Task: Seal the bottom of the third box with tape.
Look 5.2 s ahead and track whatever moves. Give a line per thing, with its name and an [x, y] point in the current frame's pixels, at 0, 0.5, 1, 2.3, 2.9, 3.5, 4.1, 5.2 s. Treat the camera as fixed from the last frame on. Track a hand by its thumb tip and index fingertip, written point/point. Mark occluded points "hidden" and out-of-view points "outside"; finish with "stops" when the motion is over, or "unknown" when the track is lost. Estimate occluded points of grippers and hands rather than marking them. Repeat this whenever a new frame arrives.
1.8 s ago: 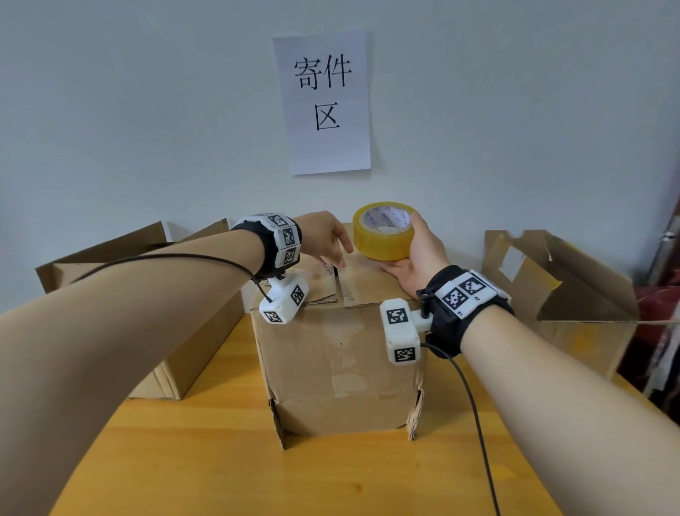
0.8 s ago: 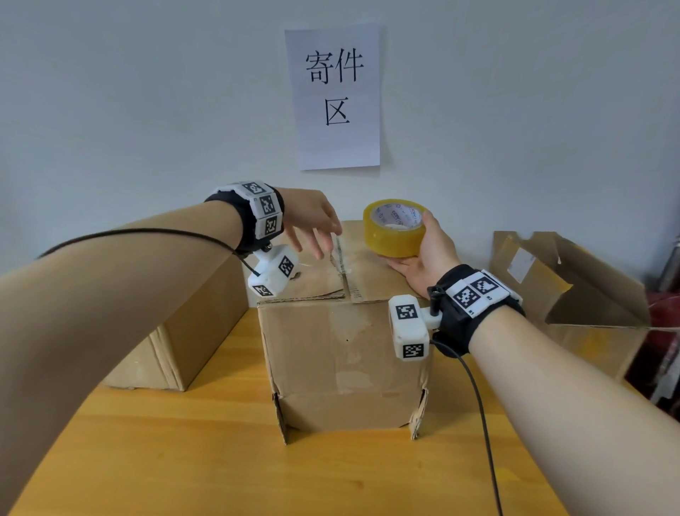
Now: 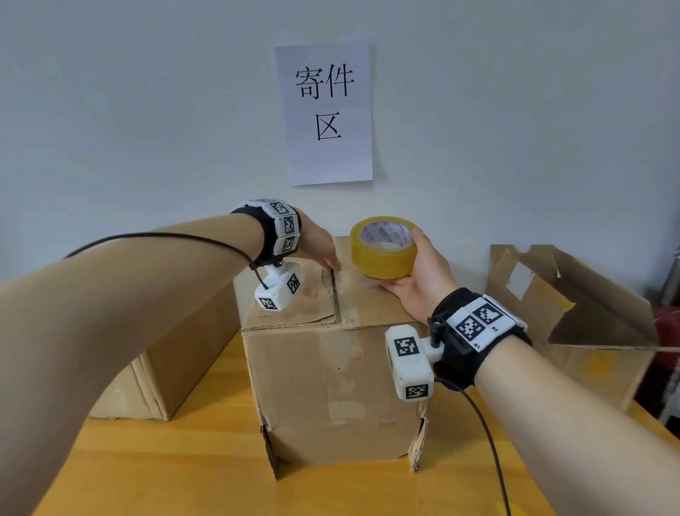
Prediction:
yellow tape roll: [384, 247] [383, 246] [384, 246] [398, 351] [355, 476] [365, 466] [358, 469] [360, 472]
left hand: [336, 269]/[326, 270] [332, 254]/[321, 254] [336, 278]/[326, 274] [351, 330]/[350, 322] [355, 480]/[353, 467] [347, 476]/[342, 454] [346, 486]/[341, 480] [350, 490]/[336, 445]
right hand: [412, 228]/[397, 235] [411, 229]/[396, 235] [409, 227]/[396, 238] [441, 340]/[395, 347] [367, 443]/[368, 454] [372, 462]/[360, 463] [371, 467]/[385, 456] [380, 478]/[379, 450]

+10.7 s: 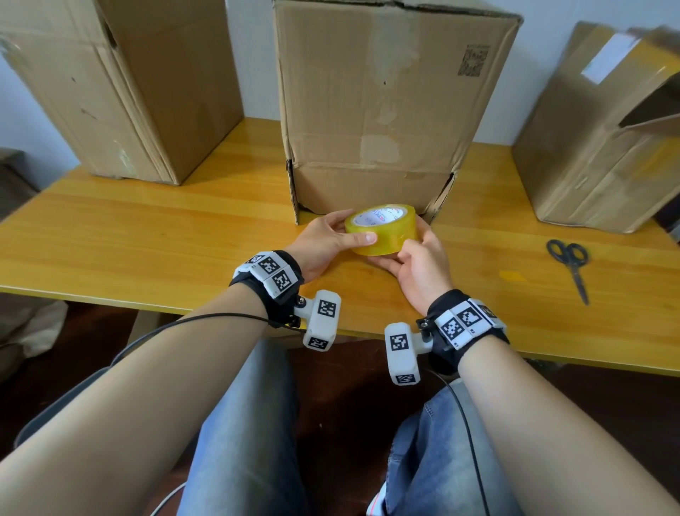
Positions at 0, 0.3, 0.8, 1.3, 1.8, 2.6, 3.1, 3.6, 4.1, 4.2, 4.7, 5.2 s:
yellow tape roll: [381, 229] [380, 230] [379, 229] [380, 231] [381, 230] [382, 231] [382, 229] [384, 230] [384, 232] [384, 230] [383, 230] [366, 226]
left hand: [375, 240]/[354, 217] [377, 240]/[353, 214] [377, 239]/[353, 216] [379, 243]/[354, 214] [377, 242]/[353, 216] [382, 241]/[355, 215] [382, 237]/[355, 215] [387, 241]/[357, 216] [385, 242]/[356, 217] [385, 240]/[357, 217] [384, 235]/[356, 216] [369, 211]/[355, 222]
right hand: [397, 257]/[399, 218] [396, 246]/[390, 219] [398, 252]/[396, 218] [398, 256]/[392, 220] [397, 246]/[390, 219] [396, 252]/[392, 219] [393, 245]/[390, 219] [393, 260]/[397, 219] [395, 256]/[394, 220] [393, 261]/[396, 219] [394, 258]/[392, 219] [402, 221]/[402, 197]

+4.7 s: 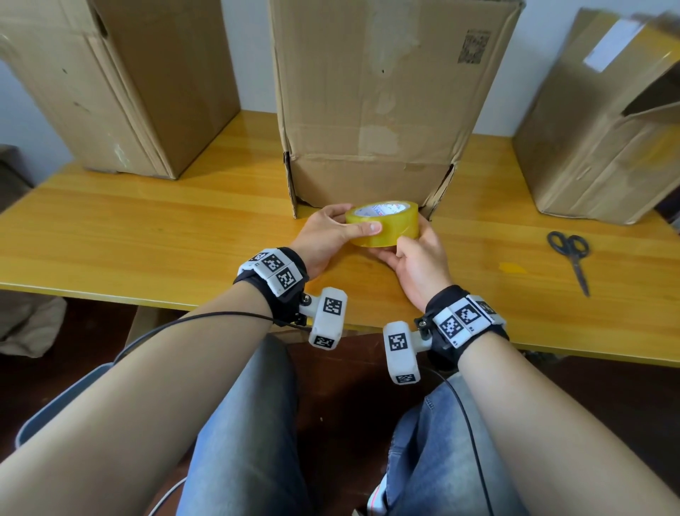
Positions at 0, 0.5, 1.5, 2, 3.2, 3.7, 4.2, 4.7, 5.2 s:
yellow tape roll: [382, 222] [365, 219] [351, 228] [354, 231] [350, 231] [354, 232] stops
left hand: [383, 227]/[355, 209] [368, 203]/[353, 215] [362, 179]/[334, 188] [370, 185]/[339, 187] [369, 184]/[338, 188] [373, 186]/[342, 191] [374, 186]/[339, 188] [377, 190]/[349, 196] [375, 190]/[352, 198]
right hand: [393, 251]/[391, 211] [402, 213]/[401, 188] [387, 210]/[387, 227] [375, 223]/[381, 233] [375, 221]/[382, 231] [378, 204]/[377, 209] [373, 219]/[382, 232] [382, 205]/[383, 218] [380, 215]/[386, 231]

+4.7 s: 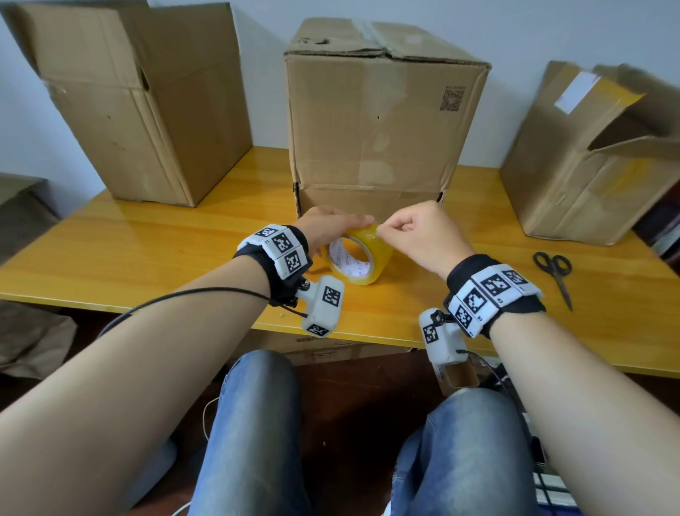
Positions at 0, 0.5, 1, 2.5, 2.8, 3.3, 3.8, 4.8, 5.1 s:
left hand: [375, 214]/[352, 220] [374, 215]/[354, 222] [371, 213]/[355, 221] [371, 223]/[352, 230] [376, 223]/[356, 228] [380, 223]/[357, 231] [366, 225]/[353, 228] [372, 233]/[356, 239] [363, 236]/[359, 241]
right hand: [380, 227]/[381, 238] [378, 236]/[384, 249] [374, 238]/[374, 246] [373, 254]/[376, 259] [373, 227]/[382, 234] [377, 242]/[394, 257] [363, 258]/[367, 262] [369, 248]/[379, 262] [366, 243]/[380, 255]

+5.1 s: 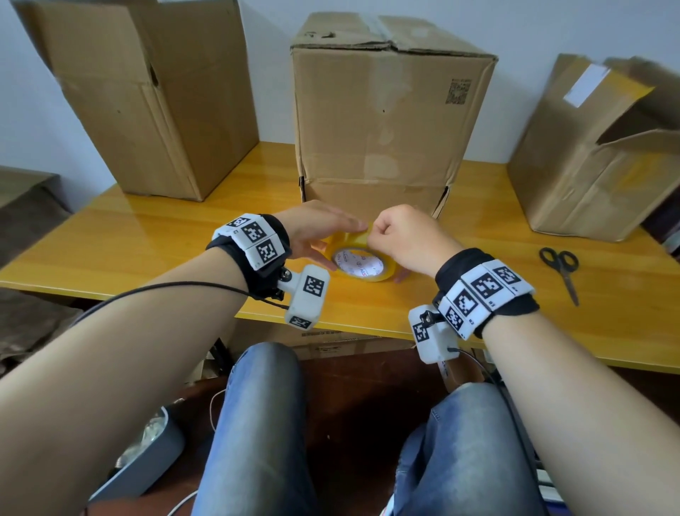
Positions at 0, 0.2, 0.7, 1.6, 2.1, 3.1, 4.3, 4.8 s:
left hand: [367, 229]/[363, 235] [368, 232]/[364, 234] [381, 230]/[369, 231] [384, 223]/[367, 231] [379, 234]/[368, 236] [385, 228]/[366, 235] [374, 236]/[383, 230] [378, 226]/[367, 232]
right hand: [370, 236]/[384, 249] [370, 240]/[376, 248] [375, 220]/[396, 237] [385, 233]/[389, 245] [375, 248]/[381, 253] [376, 226]/[395, 246] [378, 240]/[378, 252] [382, 246]/[382, 252]

